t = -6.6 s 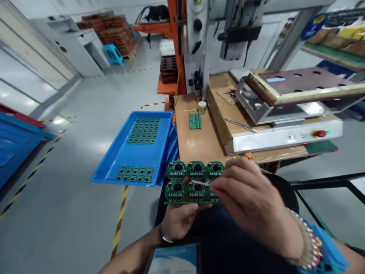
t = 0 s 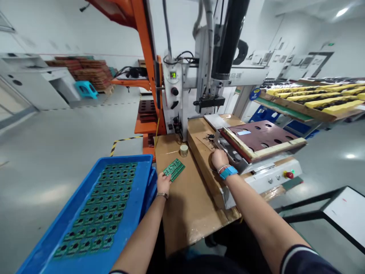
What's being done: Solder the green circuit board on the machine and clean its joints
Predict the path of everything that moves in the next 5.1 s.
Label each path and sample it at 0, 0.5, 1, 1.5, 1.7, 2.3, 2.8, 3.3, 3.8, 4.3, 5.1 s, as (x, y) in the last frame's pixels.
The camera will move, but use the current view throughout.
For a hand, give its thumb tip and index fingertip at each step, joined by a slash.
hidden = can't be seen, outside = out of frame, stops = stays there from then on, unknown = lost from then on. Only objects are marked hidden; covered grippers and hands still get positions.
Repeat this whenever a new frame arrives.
green circuit board with rows of pads: (174, 170) (196, 198) (204, 161) (220, 122) (222, 117) (223, 115) stops
left hand: (172, 171)/(171, 171) (180, 211)/(177, 192) (181, 166)/(183, 156) (205, 126)/(205, 121) (210, 121)/(209, 117) (211, 117)/(210, 114) (212, 118)/(210, 113) (212, 118)/(210, 113) (210, 119)/(207, 113) (210, 117)/(209, 113) (211, 115)/(210, 112)
right hand: (207, 154)/(213, 153) (216, 197)/(209, 195) (251, 184)/(255, 178) (252, 188)/(260, 180) (252, 190)/(263, 181) stops

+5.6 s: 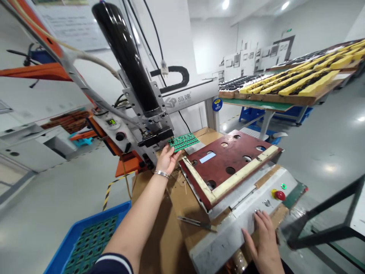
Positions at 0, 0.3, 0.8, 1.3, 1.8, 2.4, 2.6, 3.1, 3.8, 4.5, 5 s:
green circuit board with rows of pads: (184, 142) (182, 141) (180, 144) (180, 145) (182, 145) (180, 145) (180, 145) (178, 144) (179, 143) (178, 143) (174, 149)
left hand: (173, 147)/(171, 144) (172, 146)/(170, 145) (170, 151)/(167, 146) (170, 151)/(166, 147) (171, 152)/(167, 147) (169, 153)/(166, 148) (170, 152)/(166, 146) (169, 149)/(165, 147) (170, 150)/(166, 146) (168, 149)/(165, 147) (164, 156)/(160, 152)

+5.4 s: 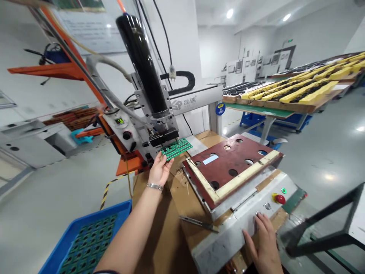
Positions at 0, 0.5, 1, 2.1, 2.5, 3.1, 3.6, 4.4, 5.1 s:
green circuit board with rows of pads: (177, 149) (177, 150) (176, 150) (176, 148) (175, 149) (174, 149) (172, 153) stops
left hand: (166, 156)/(162, 152) (166, 157)/(163, 152) (165, 158)/(162, 152) (165, 156)/(161, 151) (165, 156)/(161, 152) (164, 158)/(160, 153) (161, 161)/(158, 156) stops

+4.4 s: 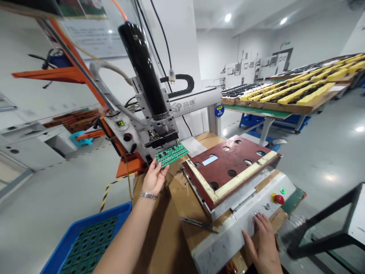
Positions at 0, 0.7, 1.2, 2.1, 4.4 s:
green circuit board with rows of pads: (172, 155) (170, 154) (170, 153) (170, 152) outside
left hand: (161, 164)/(158, 158) (160, 162)/(156, 157) (160, 160)/(157, 156) (160, 161)/(156, 157) outside
right hand: (244, 234)/(253, 217) (244, 233)/(253, 216) (244, 234)/(253, 217) (244, 233)/(253, 217) (175, 190)/(182, 185)

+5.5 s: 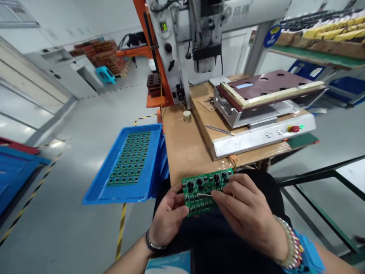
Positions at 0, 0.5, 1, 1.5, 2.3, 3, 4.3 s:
green circuit board with rows of pads: (208, 192) (207, 193) (206, 194) (205, 195) (205, 195) (206, 196) (207, 201)
left hand: (188, 207)/(184, 184) (186, 211)/(184, 187) (185, 213)/(183, 188) (185, 212)/(182, 188) (185, 212)/(180, 189) (186, 215)/(183, 191) (187, 220)/(185, 194)
right hand: (219, 196)/(213, 197) (216, 198)/(210, 201) (216, 197)/(210, 199) (216, 199)/(209, 202) (214, 201)/(208, 204) (213, 200)/(207, 201) (217, 199)/(211, 200)

